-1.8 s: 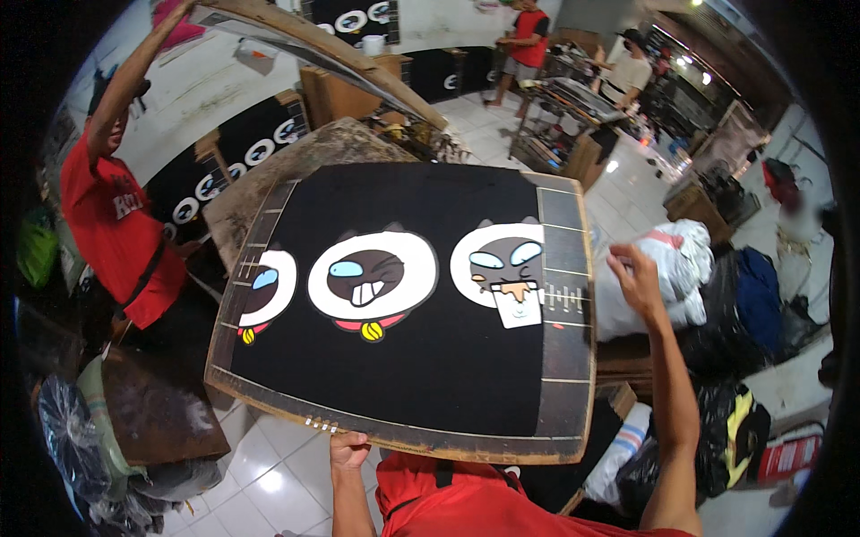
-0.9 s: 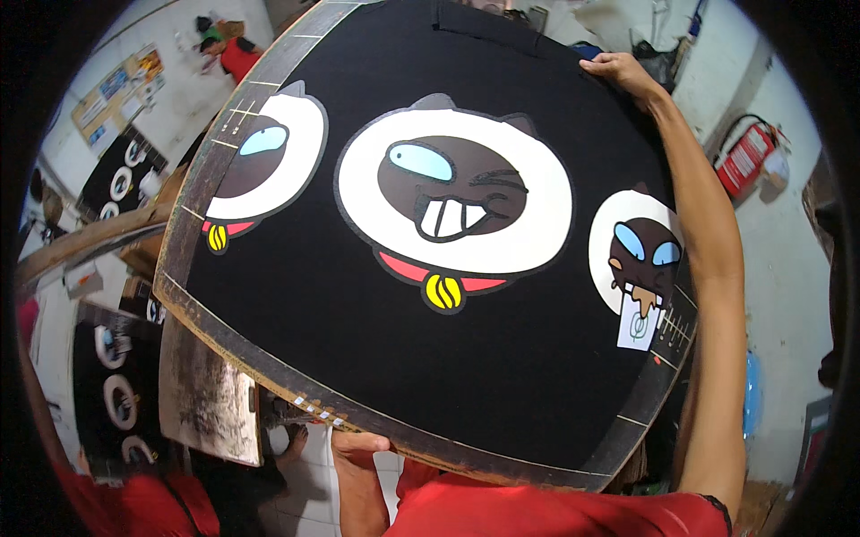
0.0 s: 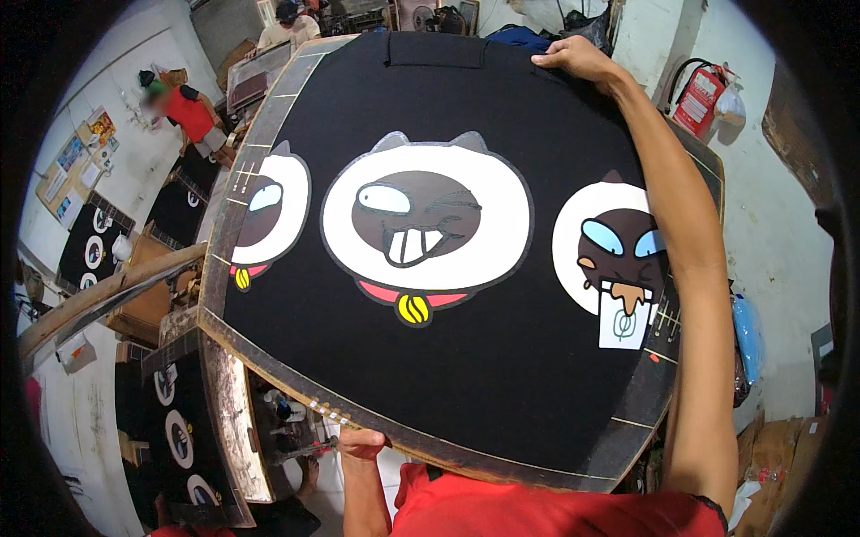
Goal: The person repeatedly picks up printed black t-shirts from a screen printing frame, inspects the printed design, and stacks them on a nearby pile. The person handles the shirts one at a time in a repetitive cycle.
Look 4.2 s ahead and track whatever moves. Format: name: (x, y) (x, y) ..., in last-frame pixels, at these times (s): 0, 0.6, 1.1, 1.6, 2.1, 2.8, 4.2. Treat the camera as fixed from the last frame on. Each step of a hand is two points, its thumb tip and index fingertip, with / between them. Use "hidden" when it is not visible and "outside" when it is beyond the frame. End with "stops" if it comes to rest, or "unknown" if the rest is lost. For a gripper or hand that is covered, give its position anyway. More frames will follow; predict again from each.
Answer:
board with black cat-print t-shirt: (437, 255) (421, 252) (457, 212) (474, 184) (586, 399) (613, 431) (616, 418)
left hand: (379, 438)/(372, 398) (396, 441)/(389, 409) (399, 391)/(398, 361) (344, 406)/(351, 402) (342, 428)/(342, 418) (363, 510)/(362, 501) (394, 503)/(382, 486)
right hand: (535, 61)/(548, 69) (534, 48)/(546, 54) (588, 44)/(591, 45) (497, 169)/(492, 161) (584, 426)/(582, 412) (622, 471)/(623, 465) (637, 453)/(640, 453)

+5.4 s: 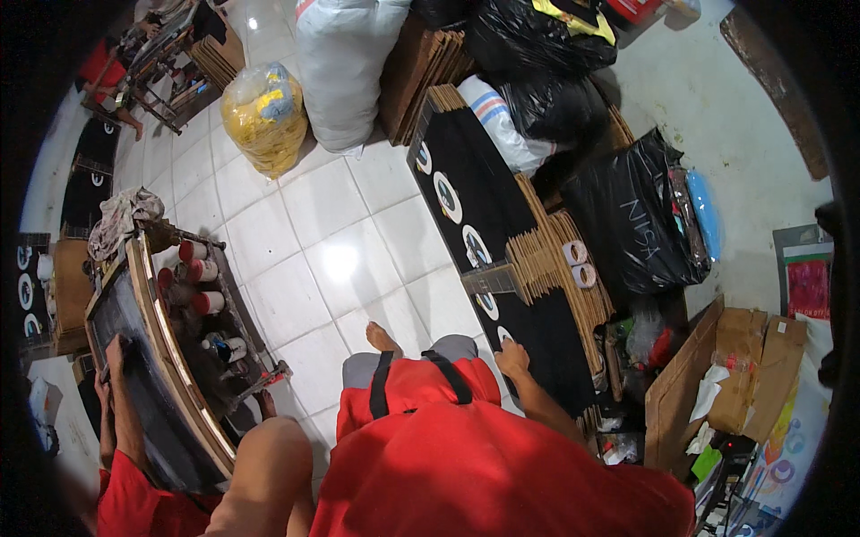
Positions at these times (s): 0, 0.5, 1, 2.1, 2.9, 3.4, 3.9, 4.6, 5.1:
board with black cat-print t-shirt: hidden hidden hidden hidden hidden hidden hidden (161, 365) (116, 396)
right hand: (501, 355)/(505, 346) (479, 313)/(485, 310) (453, 200)/(456, 197) (368, 211)/(366, 211) (383, 204)/(380, 205) (378, 213)/(376, 215) (386, 210)/(384, 213) (361, 205)/(361, 205) (365, 189)/(365, 187)

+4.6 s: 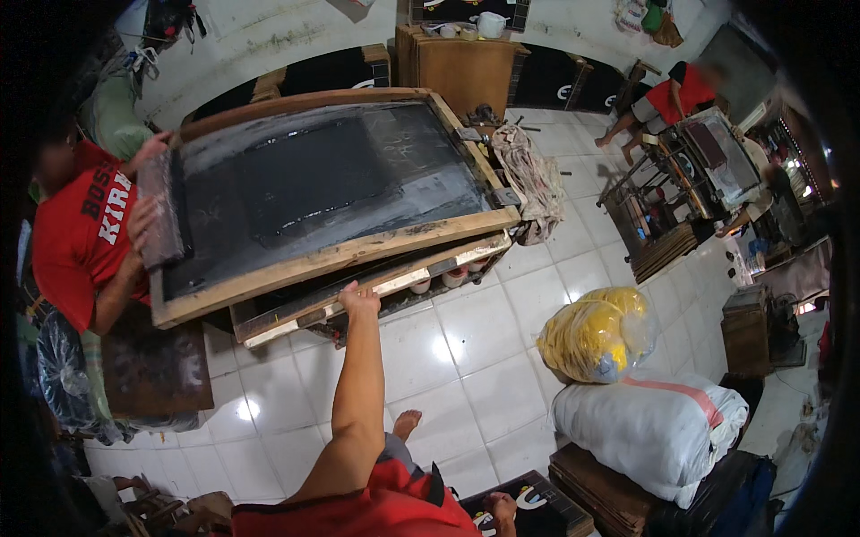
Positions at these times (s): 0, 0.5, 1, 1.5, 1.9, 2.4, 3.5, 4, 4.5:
board with black cat-print t-shirt: (352, 279) (318, 200) (344, 419) outside outside outside outside outside outside
left hand: (352, 280)/(354, 283) (339, 252)/(337, 250) (306, 501)/(302, 502) outside unknown
right hand: (493, 495)/(492, 494) (507, 503)/(508, 503) (572, 528)/(573, 523) outside outside outside outside outside outside

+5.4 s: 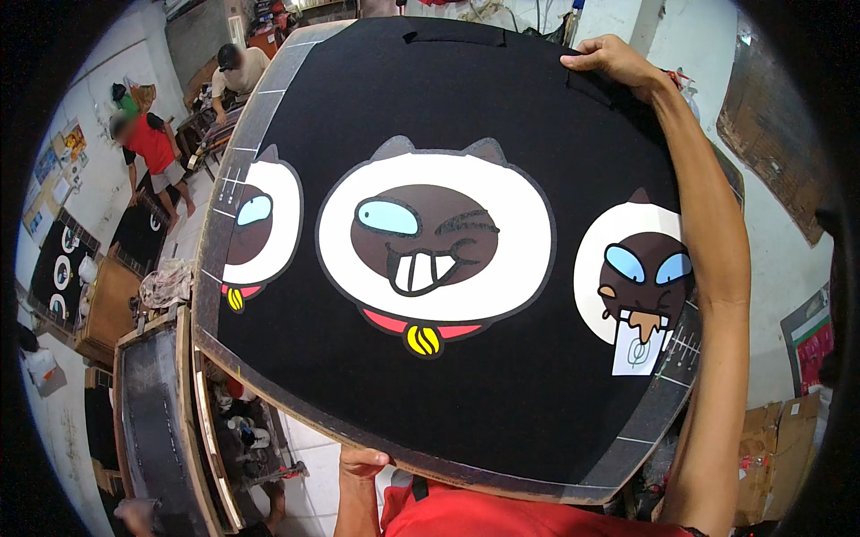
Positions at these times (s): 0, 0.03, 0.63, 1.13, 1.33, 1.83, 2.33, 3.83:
board with black cat-print t-shirt: (443, 258) (443, 257) (443, 241) (445, 220) (447, 212) (426, 355) (480, 376) (488, 324)
left hand: (387, 462)/(374, 402) (387, 462)/(375, 403) (354, 407)/(372, 381) (332, 370)/(365, 351) (331, 355)/(364, 337) (349, 477)/(351, 487) (356, 497)/(359, 501) (389, 510)/(385, 516)
right hand: (563, 63)/(577, 72) (563, 63)/(577, 71) (582, 57)/(597, 66) (614, 64)/(625, 66) (618, 66)/(598, 55) (451, 353)/(455, 343) (500, 380)/(506, 373) (507, 336)/(512, 334)

